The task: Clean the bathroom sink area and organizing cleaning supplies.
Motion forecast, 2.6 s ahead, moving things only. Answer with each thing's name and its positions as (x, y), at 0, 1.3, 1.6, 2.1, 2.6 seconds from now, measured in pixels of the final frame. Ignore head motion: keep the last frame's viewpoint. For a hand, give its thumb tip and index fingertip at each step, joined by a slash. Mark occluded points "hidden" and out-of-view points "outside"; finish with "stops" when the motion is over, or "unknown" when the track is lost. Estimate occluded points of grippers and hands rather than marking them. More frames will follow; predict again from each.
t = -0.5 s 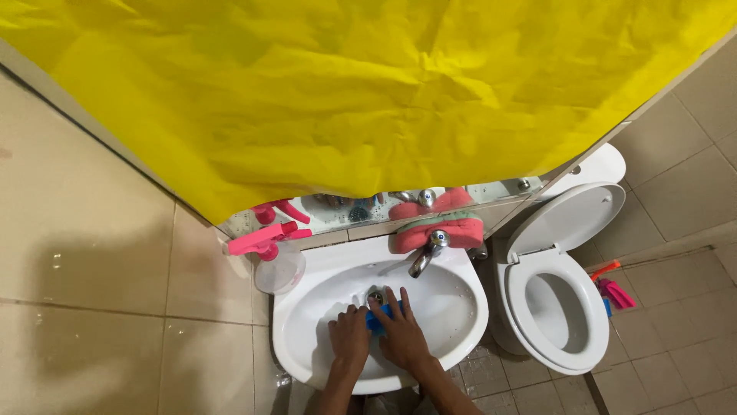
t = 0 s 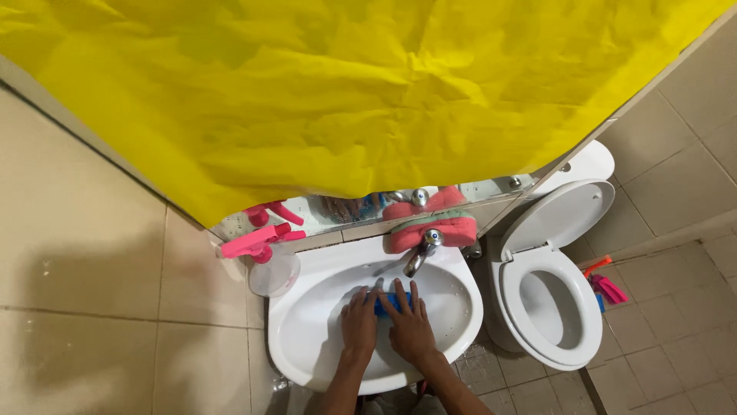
blue cleaning cloth: (391, 303) (380, 312) (373, 315) (386, 311) (384, 313)
left hand: (373, 314)/(374, 290) (380, 328)/(359, 298) (379, 334)/(355, 298) (393, 330)/(373, 295) (387, 342)/(371, 301)
right hand: (397, 331)/(380, 290) (384, 333)/(370, 300) (383, 337)/(365, 300) (397, 333)/(382, 295) (391, 344)/(380, 299)

